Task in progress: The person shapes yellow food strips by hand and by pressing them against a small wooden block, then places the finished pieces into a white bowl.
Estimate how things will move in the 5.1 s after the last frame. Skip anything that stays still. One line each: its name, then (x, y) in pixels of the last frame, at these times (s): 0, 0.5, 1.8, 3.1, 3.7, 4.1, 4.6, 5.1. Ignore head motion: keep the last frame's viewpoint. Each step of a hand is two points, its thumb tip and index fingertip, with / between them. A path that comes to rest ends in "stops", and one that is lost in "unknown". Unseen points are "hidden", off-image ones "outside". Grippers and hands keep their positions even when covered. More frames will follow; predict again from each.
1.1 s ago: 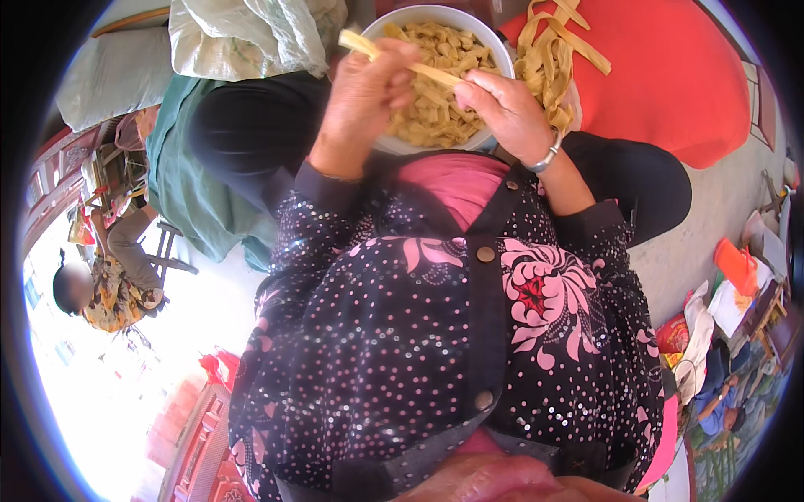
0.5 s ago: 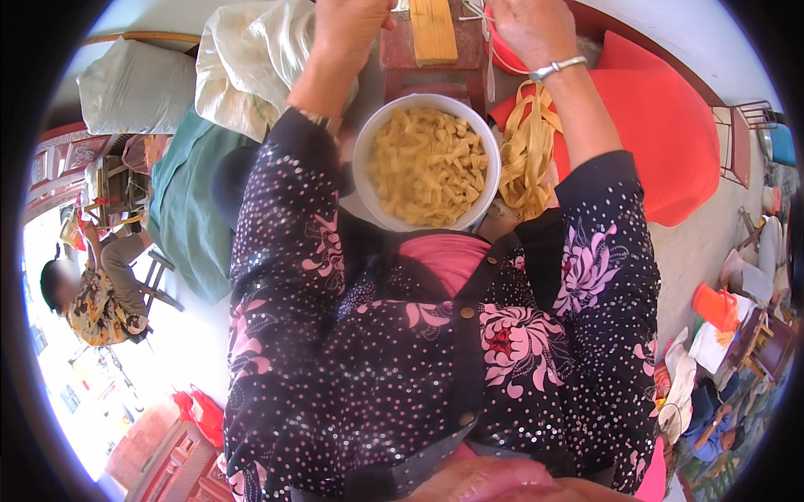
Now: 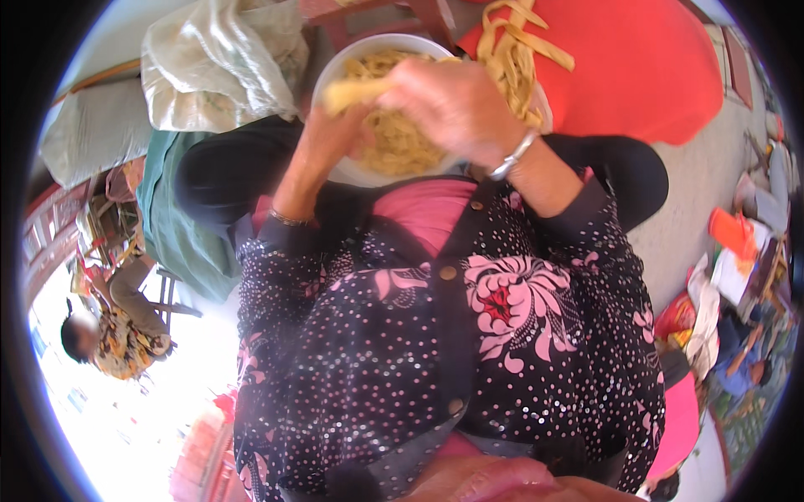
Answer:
long yellow food strip: (367, 92) (402, 88) (410, 127) (410, 110) (404, 106) (387, 103) (371, 48) outside
left hand: (364, 98)/(369, 105) (380, 75)/(397, 81) (417, 146)/(422, 96) (356, 88)/(400, 94) (378, 90)/(400, 98) (393, 96)/(405, 103) (322, 36)/(336, 39) outside
right hand: (387, 99)/(399, 92) (385, 160)/(388, 163) (426, 117)/(414, 126) (458, 117)/(459, 119) (443, 114)/(441, 104) (412, 117)/(414, 120) (422, 44)/(432, 56) outside

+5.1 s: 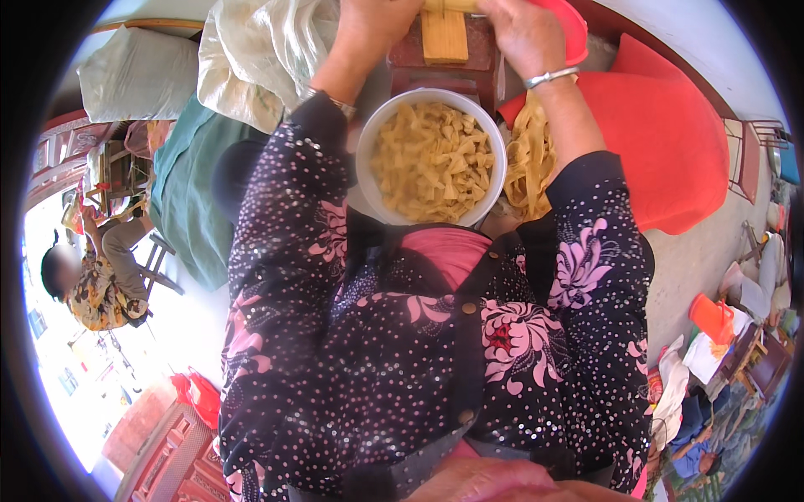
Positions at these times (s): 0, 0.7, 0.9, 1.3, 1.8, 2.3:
long yellow food strip: (450, 5) (461, 181) (453, 166) (465, 179) (441, 155) (452, 168)
left hand: outside (448, 163)/(467, 181) (450, 141)/(469, 161) (426, 160)/(442, 171) (443, 169)/(436, 160) (446, 147)/(449, 144)
right hand: (483, 4)/(498, 11) (396, 235)/(398, 229) (405, 237)/(405, 244) (488, 153)/(467, 148) (453, 146)/(445, 164) (461, 154)/(455, 163)

